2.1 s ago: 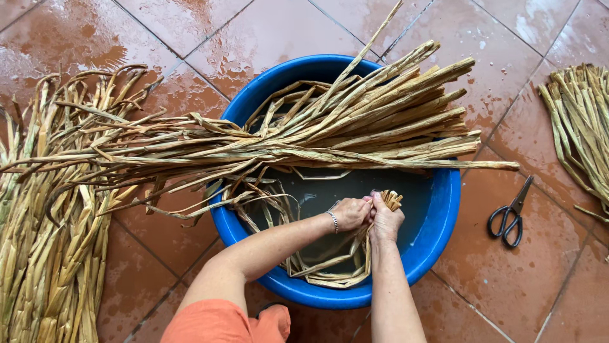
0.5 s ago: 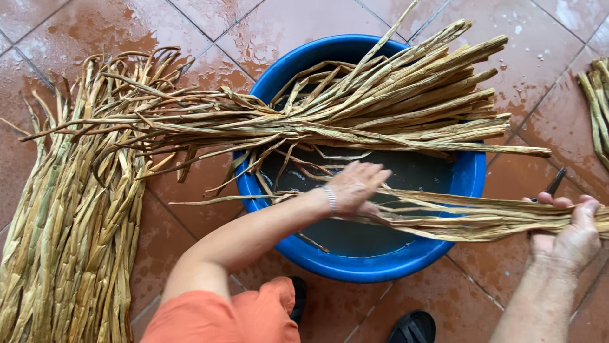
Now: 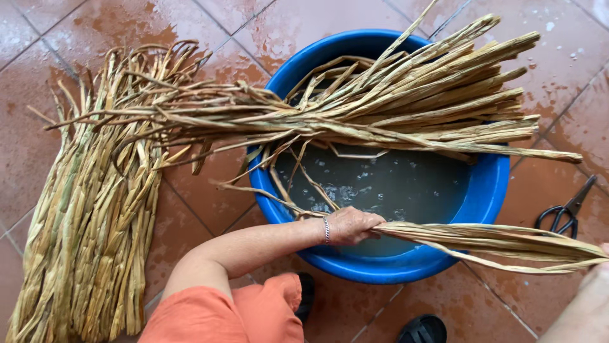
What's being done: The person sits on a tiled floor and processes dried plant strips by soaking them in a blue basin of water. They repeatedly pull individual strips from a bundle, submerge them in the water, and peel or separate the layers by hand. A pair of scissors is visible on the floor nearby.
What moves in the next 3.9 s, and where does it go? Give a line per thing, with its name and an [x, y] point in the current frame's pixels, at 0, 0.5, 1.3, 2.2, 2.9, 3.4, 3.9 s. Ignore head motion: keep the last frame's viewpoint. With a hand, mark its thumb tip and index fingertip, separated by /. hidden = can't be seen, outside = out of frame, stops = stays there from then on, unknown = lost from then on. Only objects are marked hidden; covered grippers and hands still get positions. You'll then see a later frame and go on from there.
thick bunch of dried plant stalks: [457, 238] [413, 217] [398, 202] [407, 173] [402, 206] [406, 236] [429, 218]
left hand: [373, 236]/[379, 225] [349, 207]/[345, 206] [346, 205]/[346, 204] [302, 196]/[297, 203] [298, 180]/[306, 158] [323, 202]/[322, 202] [356, 225]/[363, 180]

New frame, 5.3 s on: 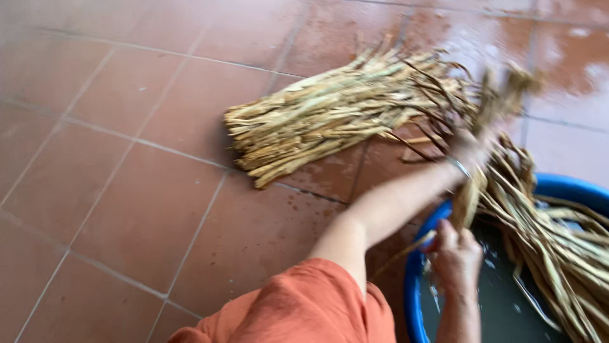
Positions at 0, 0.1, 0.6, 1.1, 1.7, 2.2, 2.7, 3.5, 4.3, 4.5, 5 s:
thick bunch of dried plant stalks: [471, 181] [461, 170] [459, 164] [487, 180] [480, 297] outside [495, 342] [538, 293] [462, 12] [359, 84] [331, 98]
left hand: [495, 114]/[472, 128] [486, 98]/[465, 113] [463, 48]/[456, 77] [486, 51]/[480, 66] [486, 276]/[468, 276] [459, 302]/[482, 297] [461, 287]/[463, 283] [457, 236]/[451, 220] [374, 71]/[368, 56] [317, 111]/[314, 107] [288, 124]/[292, 111]
right hand: [441, 225]/[434, 240] [437, 228]/[431, 240] [455, 257]/[459, 257] [556, 342]/[559, 331] [463, 309]/[511, 289] [469, 313]/[469, 302] [471, 311]/[481, 309] outside [581, 195]/[601, 190] [551, 185]/[566, 182] unknown

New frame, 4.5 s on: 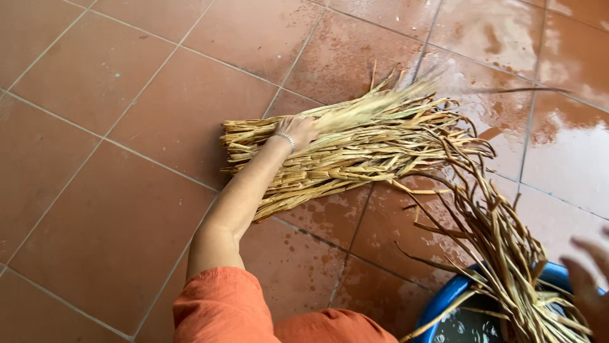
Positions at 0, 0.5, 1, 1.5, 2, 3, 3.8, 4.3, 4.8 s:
thick bunch of dried plant stalks: [366, 110] [330, 113] [337, 115] hidden hidden hidden hidden hidden hidden
left hand: [316, 131]/[313, 126] [278, 134]/[284, 120] [308, 132]/[313, 116] outside outside outside outside outside outside

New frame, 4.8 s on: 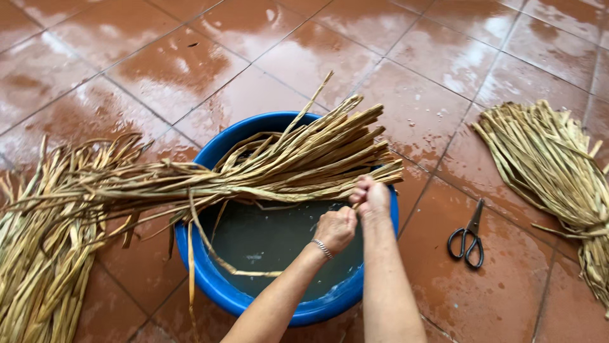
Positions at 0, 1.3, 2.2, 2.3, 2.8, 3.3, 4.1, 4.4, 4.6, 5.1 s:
thin bunch of dried plant stalks: [276, 273] [309, 249] [315, 293] [314, 291] [302, 279] [332, 242] [371, 238] [377, 230] [367, 235] [348, 221]
left hand: [351, 213]/[348, 219] [279, 252]/[285, 242] [335, 236]/[337, 238] [335, 229]/[338, 236] [346, 206]/[350, 214] [397, 215]/[392, 221] [378, 240]/[375, 245] [358, 250]/[353, 254] [326, 253]/[326, 257] [270, 235]/[271, 237]
right hand: [364, 176]/[362, 178] [392, 172]/[396, 175] [335, 213]/[335, 218] [334, 213]/[333, 217] [349, 195]/[343, 201] [445, 159]/[439, 161] [476, 169]/[471, 169] [479, 168]/[474, 169] [493, 171]/[487, 171] [516, 179]/[507, 180]

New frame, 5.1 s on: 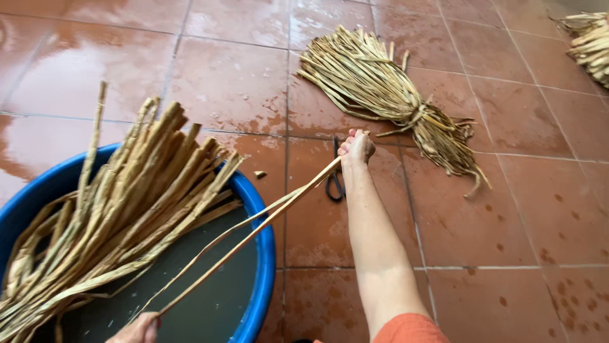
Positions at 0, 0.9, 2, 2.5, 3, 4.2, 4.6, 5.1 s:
thin bunch of dried plant stalks: [233, 248] [218, 313] outside [234, 323] [227, 330] [194, 280] [207, 283] [173, 287]
left hand: [156, 312]/[159, 313] [225, 332]/[217, 338] [198, 258]/[204, 255] [216, 261]/[220, 265] [215, 251]/[226, 259] [171, 294]/[175, 298] [200, 294]/[196, 286] [157, 304]/[152, 288]
right hand: [357, 127]/[351, 131] [239, 163]/[247, 171] [186, 259]/[186, 254] [205, 233]/[217, 233] [207, 220]/[210, 228] [238, 169]/[236, 174] [240, 177]/[237, 177] [210, 260]/[194, 256]

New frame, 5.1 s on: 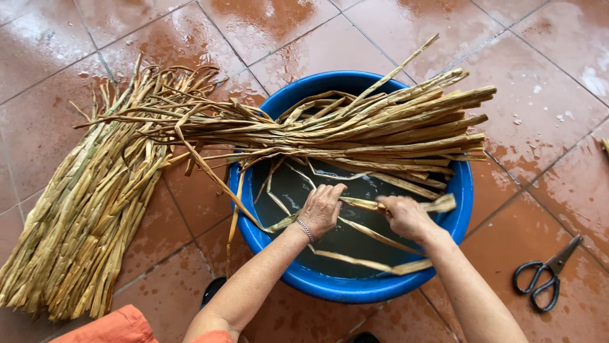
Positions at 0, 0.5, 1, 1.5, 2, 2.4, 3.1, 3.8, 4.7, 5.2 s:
thin bunch of dried plant stalks: [352, 205] [349, 204] [357, 198] [361, 207] [366, 219] [367, 220] [345, 262] [371, 227] [346, 262] [352, 273]
left hand: [337, 205]/[345, 193] [337, 205]/[335, 207] [339, 191]/[349, 181] [355, 203]/[356, 208] [370, 224]/[373, 201] [365, 210]/[363, 210] [322, 215]/[332, 211] [284, 186]/[288, 183] [366, 221]/[366, 221] [402, 204]/[406, 189]
right hand: [387, 212]/[379, 198] [382, 201]/[380, 199] [383, 207]/[379, 215] [380, 206]/[379, 200] [378, 211]/[376, 205] [375, 215]/[374, 213] [399, 189]/[392, 193] [559, 182]/[538, 190] [421, 190]/[424, 198] [416, 198]/[414, 207]

